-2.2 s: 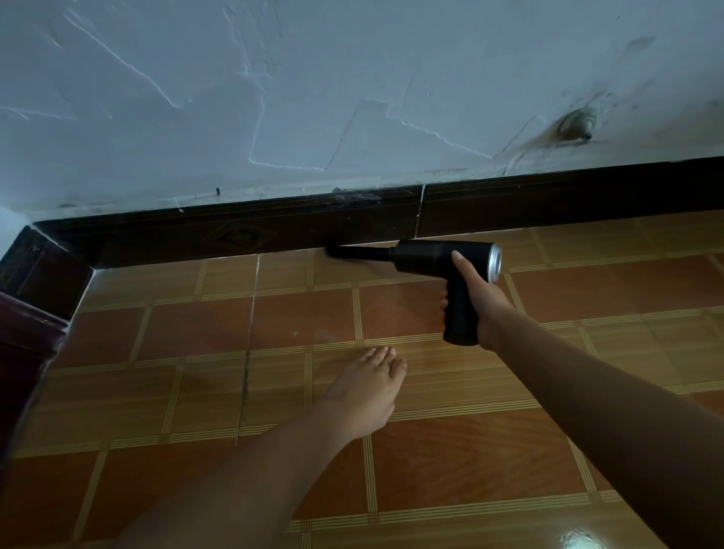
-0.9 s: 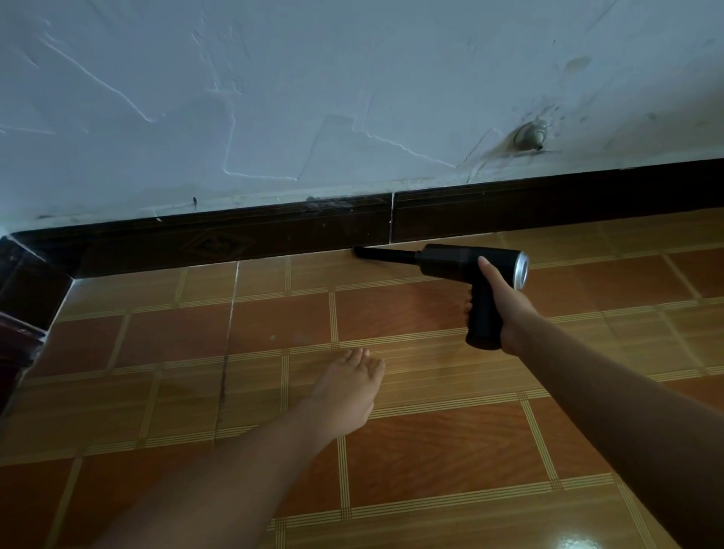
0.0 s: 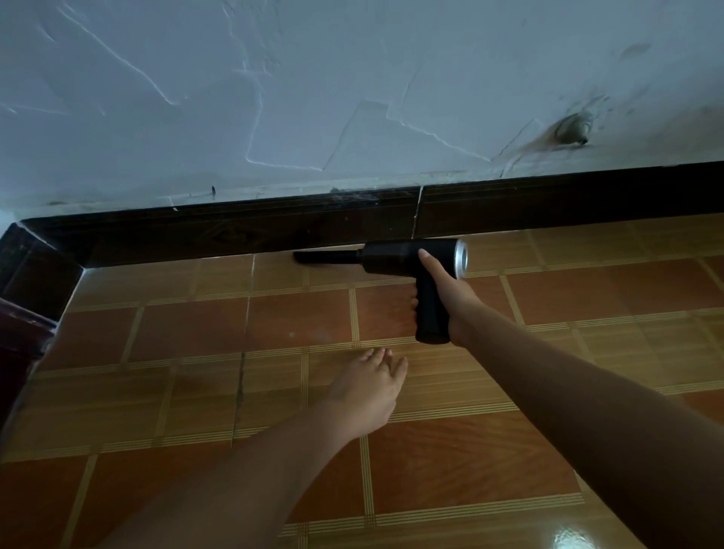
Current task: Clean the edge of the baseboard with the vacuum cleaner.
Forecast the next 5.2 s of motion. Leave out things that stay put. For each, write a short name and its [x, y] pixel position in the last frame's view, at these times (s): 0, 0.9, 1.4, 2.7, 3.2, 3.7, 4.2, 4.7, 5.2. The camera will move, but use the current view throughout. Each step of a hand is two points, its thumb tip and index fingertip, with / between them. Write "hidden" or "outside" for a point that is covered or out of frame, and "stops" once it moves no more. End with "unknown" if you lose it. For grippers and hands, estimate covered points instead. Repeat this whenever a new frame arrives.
black handheld vacuum cleaner: [408, 259] [607, 247] [596, 259] [567, 252] [606, 258] [667, 266] [682, 266] [624, 262] [565, 257]
left hand: [396, 382]/[410, 342] [485, 386]/[506, 354] [534, 355]/[543, 320] [524, 371]/[519, 331] [524, 369]/[519, 329] [502, 425]/[498, 376] [523, 374]/[521, 332] stops
right hand: [416, 256]/[410, 281] [627, 246]/[599, 271] [611, 259]/[585, 280] [581, 249]/[556, 273] [622, 257]/[591, 281] [680, 264]/[647, 286] [697, 264]/[661, 286] [642, 260]/[607, 283] [580, 256]/[553, 280]

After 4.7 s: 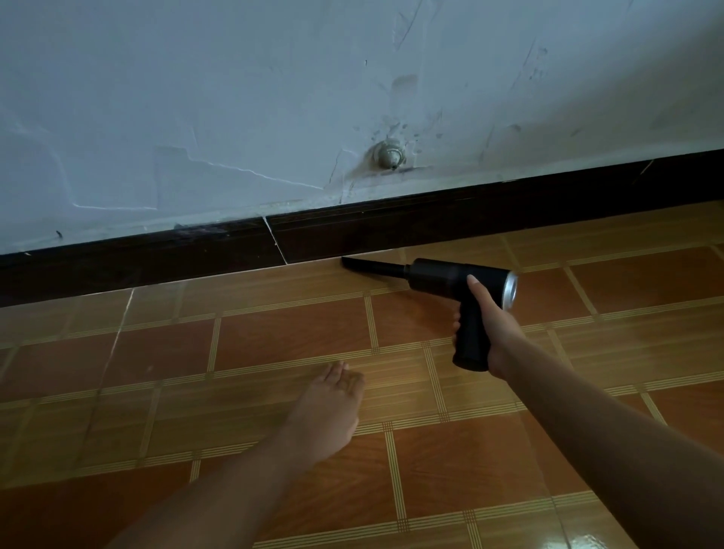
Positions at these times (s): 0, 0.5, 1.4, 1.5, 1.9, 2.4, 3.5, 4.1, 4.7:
black handheld vacuum cleaner: [456, 281] [401, 279] [469, 279] [480, 280] [514, 282] [486, 281] [419, 276] [514, 278] [563, 283]
left hand: [359, 400]/[366, 357] [359, 398]/[365, 356] [363, 399]/[369, 356] [362, 400]/[370, 356] [365, 401]/[373, 356] [358, 408]/[365, 364] [360, 400]/[366, 357] [362, 400]/[374, 358] [440, 396]/[462, 357]
right hand: [463, 280]/[450, 302] [407, 278]/[399, 302] [475, 278]/[463, 300] [487, 278]/[474, 300] [521, 281]/[507, 305] [493, 280]/[479, 303] [424, 275]/[417, 297] [520, 276]/[507, 298] [572, 282]/[548, 304]

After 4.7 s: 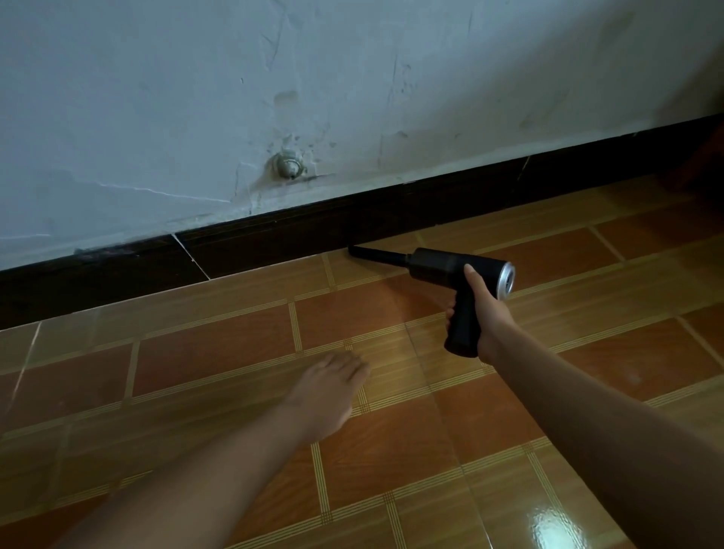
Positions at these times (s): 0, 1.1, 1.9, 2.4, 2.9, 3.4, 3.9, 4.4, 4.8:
black handheld vacuum cleaner: [455, 271] [490, 275] [428, 275] [473, 274] [518, 273] [566, 268] [550, 268] [527, 266] [553, 266]
left hand: [357, 388]/[376, 349] [379, 390]/[393, 344] [375, 390]/[391, 347] [376, 383]/[391, 344] [393, 377]/[410, 337] [460, 347]/[478, 312] [474, 351]/[473, 312] stops
right hand: [459, 268]/[447, 291] [494, 275]/[482, 296] [433, 274]/[424, 298] [477, 272]/[464, 295] [524, 272]/[505, 291] [573, 266]/[551, 288] [556, 267]/[534, 289] [533, 264]/[515, 289] [559, 263]/[537, 286]

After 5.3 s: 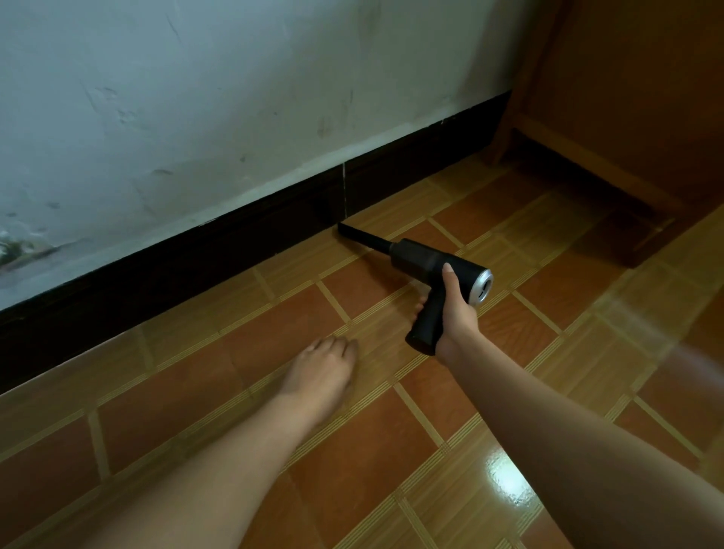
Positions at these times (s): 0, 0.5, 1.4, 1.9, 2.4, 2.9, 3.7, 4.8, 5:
black handheld vacuum cleaner: [436, 267] [519, 231] [520, 202] [513, 211] [509, 220] [527, 204] [514, 219] [449, 254] [451, 250]
left hand: [353, 368]/[361, 325] [407, 326]/[410, 283] [414, 306]/[412, 288] [411, 308]/[411, 289] [407, 309]/[409, 293] [408, 307]/[410, 286] [397, 310]/[407, 290] [351, 349]/[347, 316] [353, 347]/[345, 324]
right hand: [439, 266]/[428, 290] [521, 227]/[503, 250] [520, 193]/[502, 212] [514, 205]/[501, 225] [512, 215]/[503, 239] [527, 198]/[515, 216] [518, 214]/[505, 236] [452, 251]/[442, 272] [455, 248]/[445, 268]

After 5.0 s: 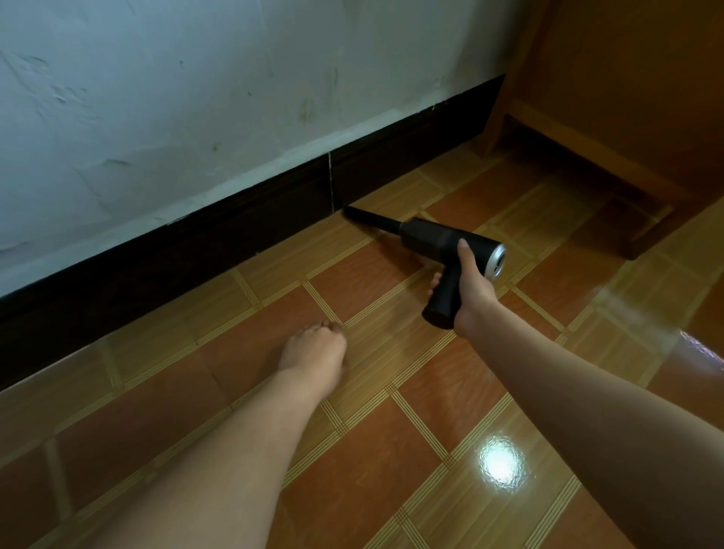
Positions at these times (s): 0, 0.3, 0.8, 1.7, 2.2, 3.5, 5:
black handheld vacuum cleaner: [447, 246] [467, 234] [485, 222] [459, 253] [423, 268] [357, 285] [357, 281]
left hand: [344, 355]/[335, 329] [347, 355]/[336, 327] [350, 354]/[336, 332] [347, 355]/[347, 304] [296, 398]/[292, 345] [249, 436]/[242, 385] [239, 443]/[235, 383]
right hand: [452, 243]/[440, 265] [470, 232]/[458, 254] [490, 216]/[474, 238] [462, 250]/[450, 272] [425, 267]/[415, 290] [359, 283]/[359, 307] [359, 286]/[361, 306]

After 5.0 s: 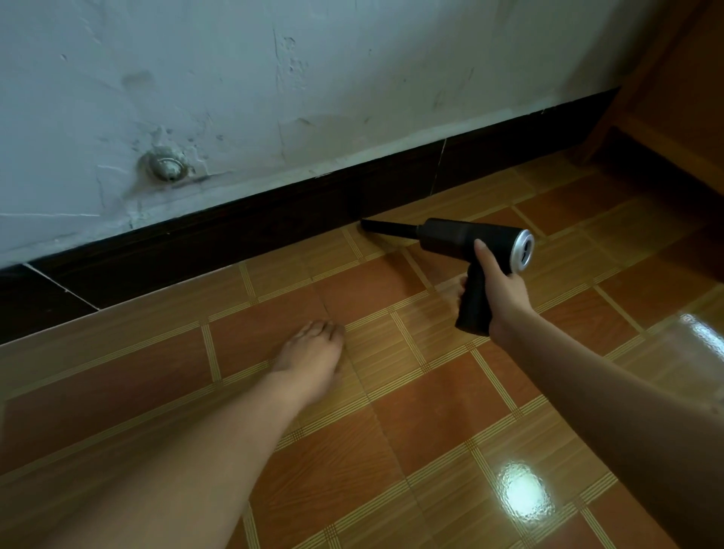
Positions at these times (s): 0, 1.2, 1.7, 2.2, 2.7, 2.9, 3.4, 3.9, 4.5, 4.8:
black handheld vacuum cleaner: [468, 242] [232, 339] [262, 336] [317, 320] [355, 306] [377, 302] [409, 291] [379, 303] [342, 317] [299, 327]
left hand: [347, 356]/[346, 311] [168, 407]/[169, 358] [187, 416]/[194, 363] [235, 445]/[257, 386] [260, 462]/[268, 403] [249, 462]/[260, 413] [247, 459]/[259, 408] [248, 453]/[260, 405] [250, 465]/[260, 416] [255, 462]/[262, 408]
right hand: [472, 245]/[466, 265] [274, 354]/[250, 318] [295, 353]/[287, 323] [344, 335]/[338, 306] [386, 319]/[378, 290] [408, 320]/[400, 292] [436, 316]/[432, 290] [410, 325]/[403, 299] [377, 341]/[367, 312] [333, 338]/[322, 312]

